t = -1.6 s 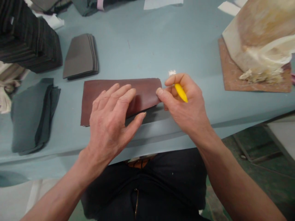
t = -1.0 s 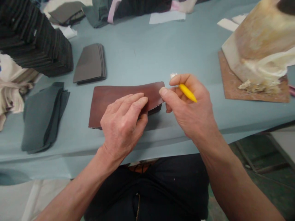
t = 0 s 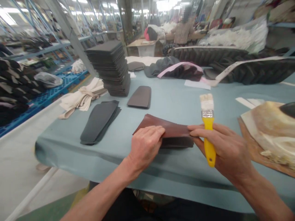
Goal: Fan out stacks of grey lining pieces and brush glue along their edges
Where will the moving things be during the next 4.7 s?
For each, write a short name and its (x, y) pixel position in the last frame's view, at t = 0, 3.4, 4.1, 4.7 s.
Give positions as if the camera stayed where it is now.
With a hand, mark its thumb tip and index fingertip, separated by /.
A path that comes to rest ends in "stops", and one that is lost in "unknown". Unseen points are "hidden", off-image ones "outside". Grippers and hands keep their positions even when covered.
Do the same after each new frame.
yellow-handled glue brush: (209, 129) (181, 103) (159, 95) (151, 94)
left hand: (157, 134)/(164, 131) (157, 150)/(159, 141) (159, 133)/(161, 132) (158, 134)/(160, 131)
right hand: (192, 135)/(191, 135) (180, 92)/(175, 103) (151, 89)/(157, 100) (141, 89)/(150, 100)

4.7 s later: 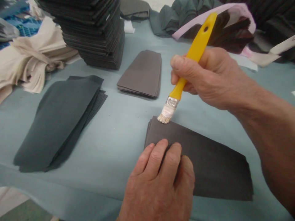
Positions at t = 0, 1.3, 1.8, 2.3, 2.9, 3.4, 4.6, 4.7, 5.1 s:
yellow-handled glue brush: (187, 69) (187, 67) (208, 76) (245, 84) (290, 99) outside (260, 67) (243, 71) (276, 75)
left hand: (184, 170)/(185, 157) (181, 172)/(184, 158) (178, 173)/(185, 156) (176, 174)/(184, 158) (170, 173)/(184, 158) (169, 173)/(184, 155) (174, 177)/(185, 158) (175, 176)/(186, 158) (180, 177)/(186, 159)
right hand: (156, 49)/(174, 87) (166, 48)/(174, 85) (185, 65)/(189, 94) (215, 77)/(224, 104) (257, 91)/(253, 116) (291, 105)/(285, 132) (238, 24)/(215, 90) (201, 62)/(205, 98) (240, 55)/(223, 100)

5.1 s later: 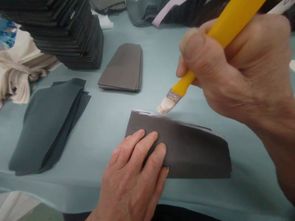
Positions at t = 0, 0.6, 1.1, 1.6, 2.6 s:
yellow-handled glue brush: (210, 49) (220, 58) (235, 71) (156, 52) (192, 60)
right hand: (173, 34)/(178, 84) (192, 35)/(189, 85) unknown

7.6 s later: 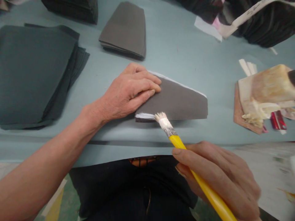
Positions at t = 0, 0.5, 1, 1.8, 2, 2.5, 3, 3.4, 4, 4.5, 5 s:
yellow-handled glue brush: (190, 163) (205, 166) (205, 170) (216, 169) (241, 164) (256, 159) (262, 160) (266, 159) (247, 164) (230, 168) (195, 167)
left hand: (156, 94)/(163, 96) (156, 95)/(163, 95) (157, 92)/(161, 93) (156, 92)/(161, 93) (155, 92)/(161, 91) (154, 92)/(161, 91) (153, 92)/(173, 86) (152, 92)/(174, 86) (154, 92)/(162, 93) (155, 93)/(159, 93) (154, 92)/(161, 96)
right hand: (179, 152)/(172, 153) (189, 156)/(184, 153) (193, 156)/(186, 155) (201, 154)/(194, 150) (217, 148)/(214, 146) (228, 144)/(226, 142) (230, 143)/(234, 140) (238, 143)/(237, 142) (222, 150)/(219, 147) (201, 151)/(196, 148) (172, 155)/(168, 151)

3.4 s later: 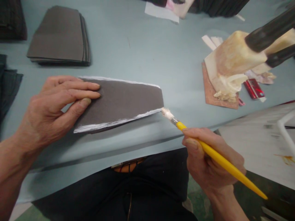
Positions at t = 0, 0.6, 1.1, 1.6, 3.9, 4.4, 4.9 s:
yellow-handled glue brush: (207, 149) (184, 162) (151, 178) (95, 194) hidden hidden hidden
red-brown leather piece with dark backing: (3, 80) (3, 80) (3, 80) (3, 80) outside hidden hidden
left hand: (91, 103)/(104, 93) (89, 104)/(101, 102) (88, 104)/(100, 102) (87, 104)/(103, 105) outside unknown
right hand: (185, 137)/(183, 136) (164, 150)/(162, 147) (131, 162)/(131, 157) (84, 180)/(82, 175) unknown

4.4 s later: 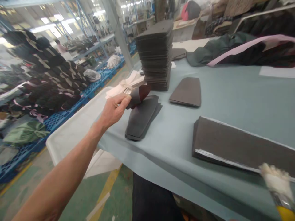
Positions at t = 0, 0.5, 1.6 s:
red-brown leather piece with dark backing: (137, 96) (166, 160) hidden
left hand: (132, 98)/(128, 108) (161, 136)/(146, 155) outside

